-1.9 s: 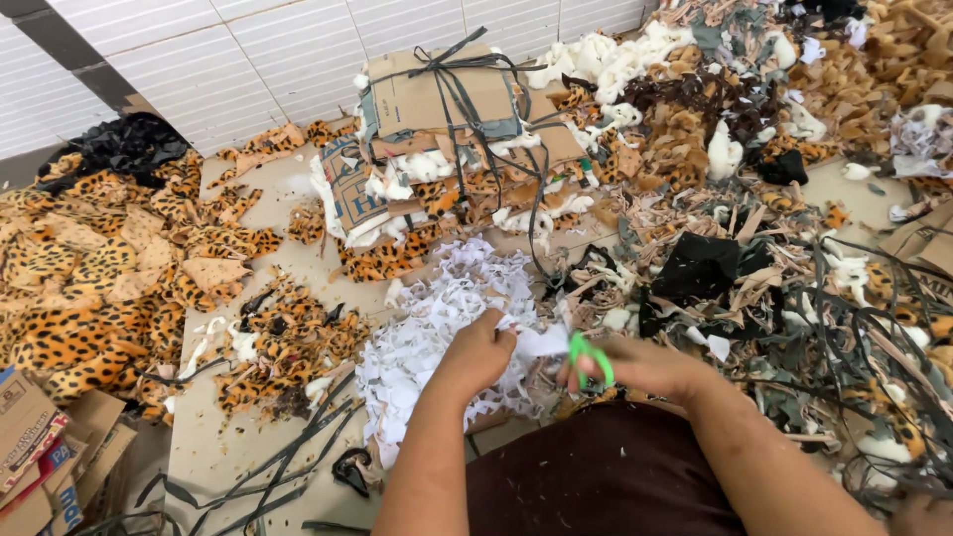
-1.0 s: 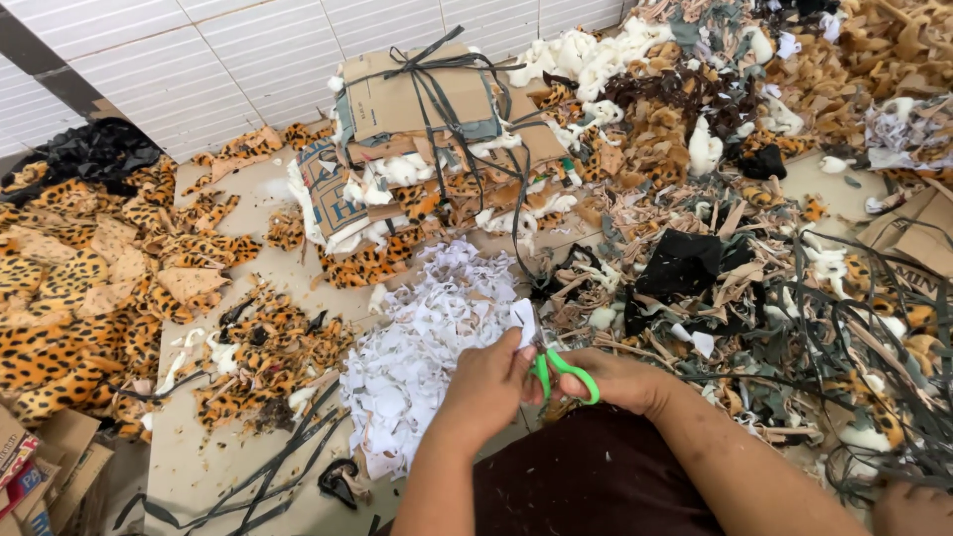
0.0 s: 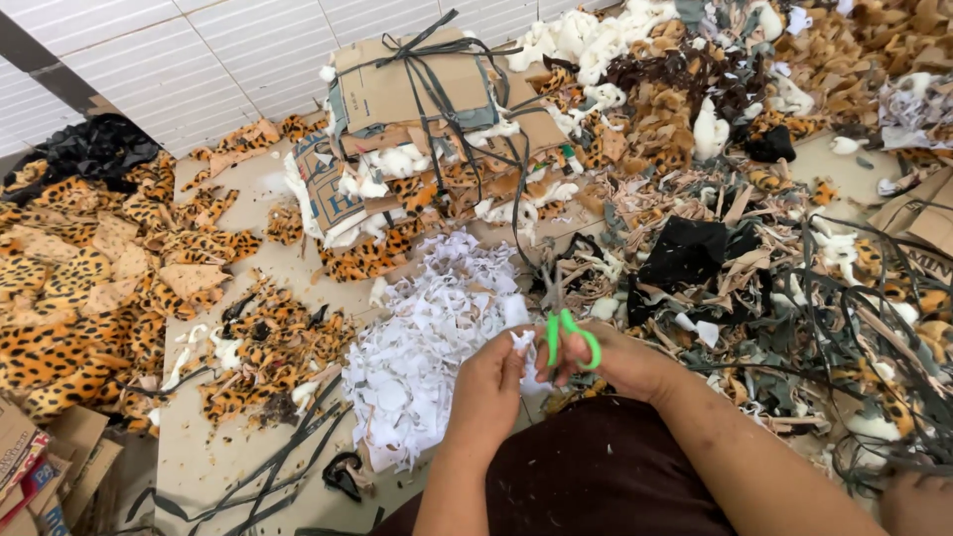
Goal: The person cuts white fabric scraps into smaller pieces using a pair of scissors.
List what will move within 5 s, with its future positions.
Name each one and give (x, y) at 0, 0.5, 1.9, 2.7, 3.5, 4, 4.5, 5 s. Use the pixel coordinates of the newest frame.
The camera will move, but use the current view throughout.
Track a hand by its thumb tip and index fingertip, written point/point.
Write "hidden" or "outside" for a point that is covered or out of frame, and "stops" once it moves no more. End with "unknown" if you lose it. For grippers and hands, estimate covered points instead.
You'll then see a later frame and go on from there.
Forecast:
green-handled scissors: (560, 319) (640, 263) (552, 374) (556, 348) (620, 274) (687, 257) (690, 255) (592, 311)
stringy white fabric scrap: (523, 344) (547, 315) (548, 320) (562, 325) (587, 333) (605, 310) (586, 281) (564, 308)
left hand: (519, 349)/(540, 336) (502, 357)/(495, 343) (501, 337)/(522, 322) (523, 344)/(535, 347) (477, 296)/(488, 267) (622, 348)/(581, 267) (534, 280)/(541, 300) (548, 325)/(560, 332)
right hand: (569, 340)/(542, 366) (605, 280)/(603, 275) (552, 401)/(559, 417) (557, 374)/(569, 391) (625, 289)/(604, 304) (704, 275)/(629, 288) (668, 255)/(641, 277) (607, 317)/(572, 351)

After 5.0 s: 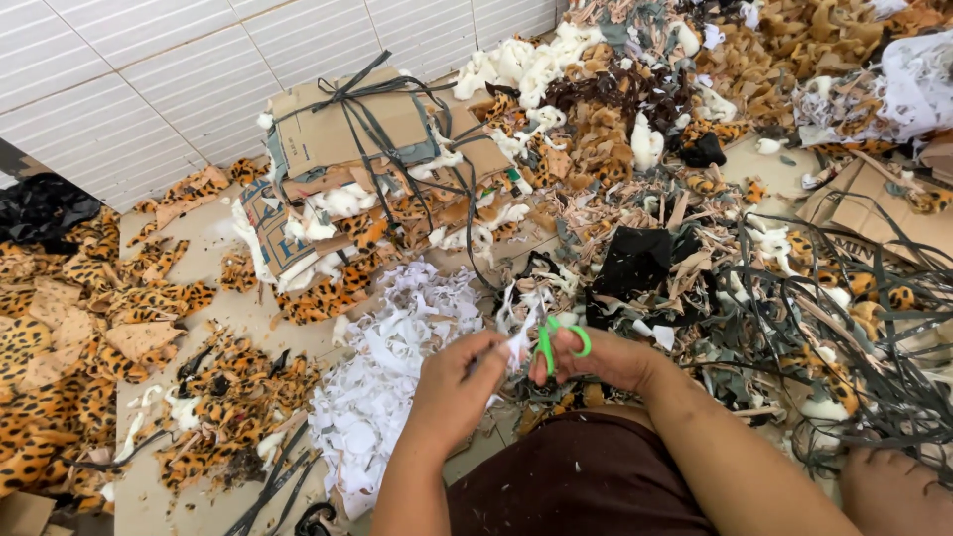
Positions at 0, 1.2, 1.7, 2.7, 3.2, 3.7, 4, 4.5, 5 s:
green-handled scissors: (549, 329) (613, 272) (605, 278) (548, 370) (539, 371) (537, 363) (534, 365) (569, 299) (554, 328)
stringy white fabric scrap: (520, 331) (488, 331) (509, 325) (488, 317) (509, 345) (512, 349) (512, 353) (524, 351) hidden
flat white fabric scrap: hidden hidden hidden (500, 415) (500, 415) hidden hidden hidden (505, 390)
left hand: (505, 350)/(519, 354) (474, 319)/(492, 299) (484, 300)/(482, 327) (479, 327)/(485, 324) (504, 363)/(492, 307) (513, 368)/(515, 378) (511, 371)/(511, 387) (520, 367)/(518, 363) (504, 396)/(492, 389)
right hand: (563, 334)/(536, 370) (616, 275)/(581, 306) (599, 288)/(574, 314) (548, 396)/(551, 404) (545, 397)/(532, 418) (552, 385)/(552, 407) (548, 385)/(546, 411) (562, 312)/(551, 343) (542, 341)/(549, 365)

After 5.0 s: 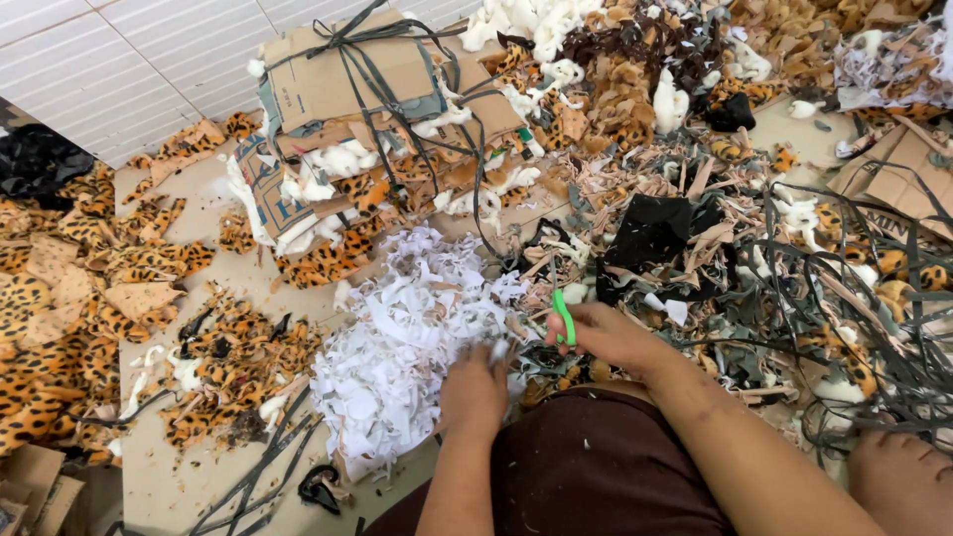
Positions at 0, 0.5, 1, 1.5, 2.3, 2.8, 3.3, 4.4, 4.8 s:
green-handled scissors: (560, 302) (527, 375) (531, 368) (533, 347) (596, 257) (587, 268) (530, 367) (526, 350) (530, 345)
flat white fabric scrap: (506, 365) (466, 316) (477, 320) (492, 337) (501, 304) (536, 345) (486, 302) (490, 307) (497, 313)
left hand: (505, 368)/(493, 361) (406, 311)/(431, 305) (468, 310)/(483, 315) (478, 322)/(507, 336) (430, 252)/(460, 254) (499, 317)/(510, 317) (467, 301)/(472, 281) (485, 309)/(495, 292) (496, 320)/(519, 343)
right hand: (547, 316)/(553, 340) (522, 400)/(538, 421) (551, 383)/(532, 421) (558, 370)/(527, 397) (597, 260)/(554, 286) (587, 277)/(549, 301) (546, 386)/(528, 417) (533, 376)/(531, 397) (539, 367)/(527, 374)

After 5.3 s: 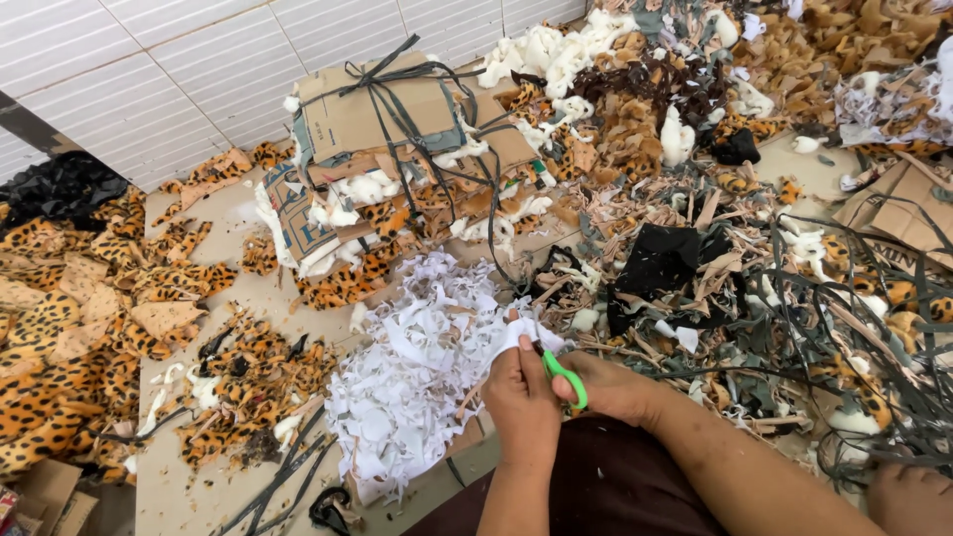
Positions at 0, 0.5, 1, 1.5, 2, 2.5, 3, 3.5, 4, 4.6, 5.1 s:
green-handled scissors: (549, 362) (538, 361) (588, 298) (563, 327) (560, 314) (487, 278) (438, 401) (425, 385) (464, 418) (436, 372) (451, 339)
flat white fabric scrap: (517, 337) (494, 353) (536, 344) (533, 355) (522, 362) (445, 353) (405, 375) (421, 378) (420, 370) (423, 368) (425, 361)
left hand: (525, 342)/(533, 384) (518, 361)/(507, 330) (539, 338)/(536, 347) (431, 341)/(428, 309) (392, 362)/(403, 346) (414, 373)/(425, 368) (398, 378)/(414, 370) (425, 378)/(437, 380) (390, 363)/(394, 353) (421, 368)/(433, 386) (414, 358)/(435, 345)
right hand: (557, 383)/(552, 380) (543, 388)/(548, 411) (582, 314)/(560, 344) (547, 352)/(559, 363) (540, 344)/(559, 350) (467, 304)/(473, 318) (436, 413)/(450, 447) (428, 405)/(434, 432) (461, 437)/(502, 437) (435, 388)/(436, 421) (443, 358)/(439, 387)

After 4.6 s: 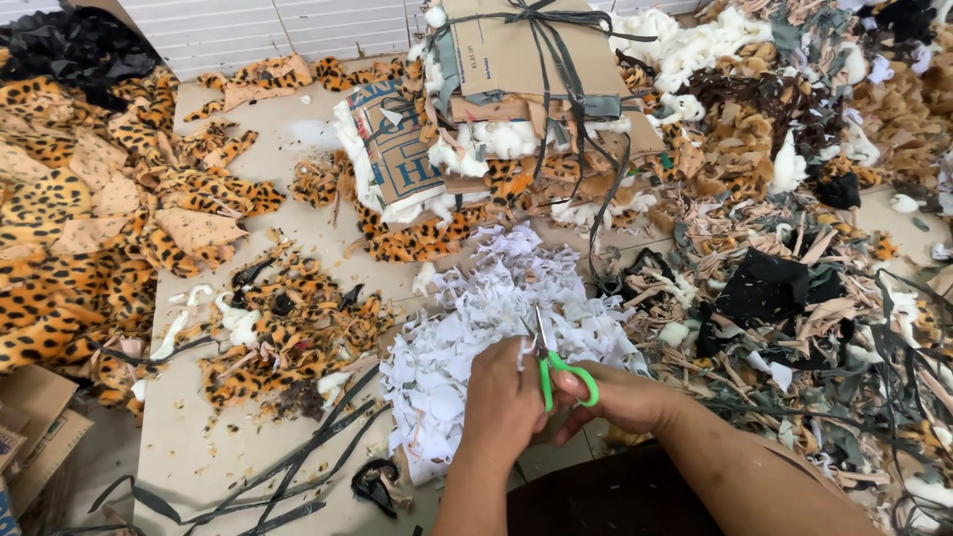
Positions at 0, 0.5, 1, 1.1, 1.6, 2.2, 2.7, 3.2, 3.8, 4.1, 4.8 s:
green-handled scissors: (549, 360) (575, 328) (650, 271) (636, 275) (550, 366) (552, 351) (599, 288) (569, 386) (555, 354) (550, 349) (664, 282)
flat white fabric scrap: (526, 351) (538, 345) (558, 328) (560, 326) (520, 358) (528, 345) (557, 372) (515, 351) (522, 331) (520, 330) hidden
left hand: (525, 351)/(533, 373) (528, 340)/(543, 329) (518, 347)/(524, 371) (504, 340)/(516, 353) (523, 355)/(532, 359) (526, 345)/(530, 351) (524, 367)/(543, 359) (509, 350)/(519, 330) (526, 337)/(528, 327) (523, 338)/(534, 345) (557, 374)/(568, 335)
right hand: (561, 380)/(530, 411) (575, 349)/(543, 376) (634, 290)/(603, 304) (612, 298)/(599, 306) (558, 382)/(549, 419) (559, 378)/(561, 401) (592, 300)/(580, 340) (596, 407)/(568, 442) (582, 363)/(545, 413) (557, 373)/(551, 413) (638, 304)/(630, 312)

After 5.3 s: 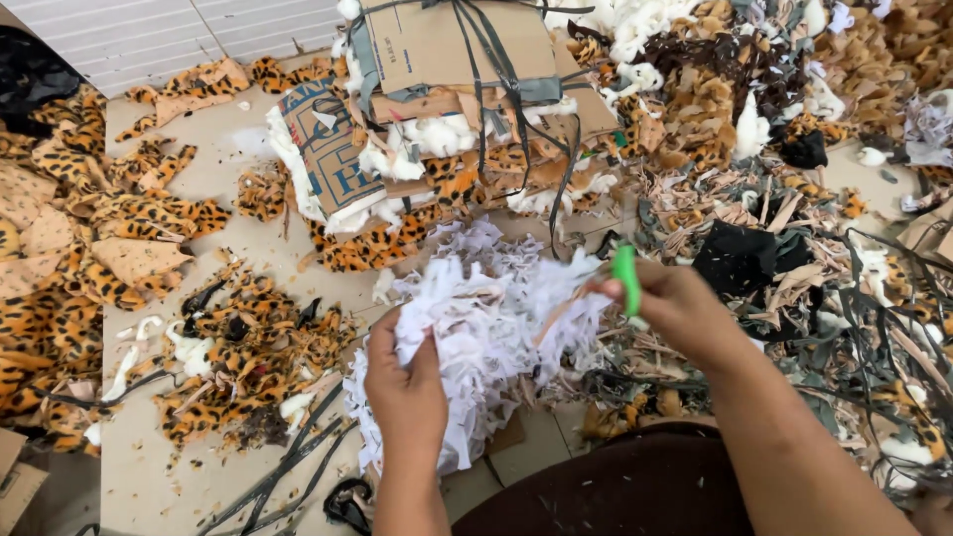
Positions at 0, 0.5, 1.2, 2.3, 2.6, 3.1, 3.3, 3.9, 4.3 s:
green-handled scissors: (625, 268) (736, 220) (696, 241) (542, 353) (527, 358) (525, 357) (531, 352) (603, 290) (577, 347)
tangled clump of white fabric scraps: (566, 298) (619, 256) (630, 277) (647, 287) stops
small ragged white fabric scrap: (435, 305) (473, 308) (483, 335) (513, 340) (503, 341) (503, 342) (514, 351) (424, 317) (497, 326)
left hand: (428, 336)/(413, 312) (510, 361)/(463, 308) (474, 337)/(485, 311) (515, 352)/(531, 361) (500, 362)/(507, 371) (496, 362)/(496, 374) (505, 370)/(509, 376) (436, 334)/(454, 313) (500, 340)/(526, 328)
right hand: (598, 286)/(586, 292) (729, 234)/(691, 256) (665, 256)/(670, 271) (566, 375)/(521, 399) (545, 388)/(535, 417) (528, 389)/(537, 418) (544, 378)/(534, 408) (598, 316)/(574, 330) (581, 389)/(548, 379)

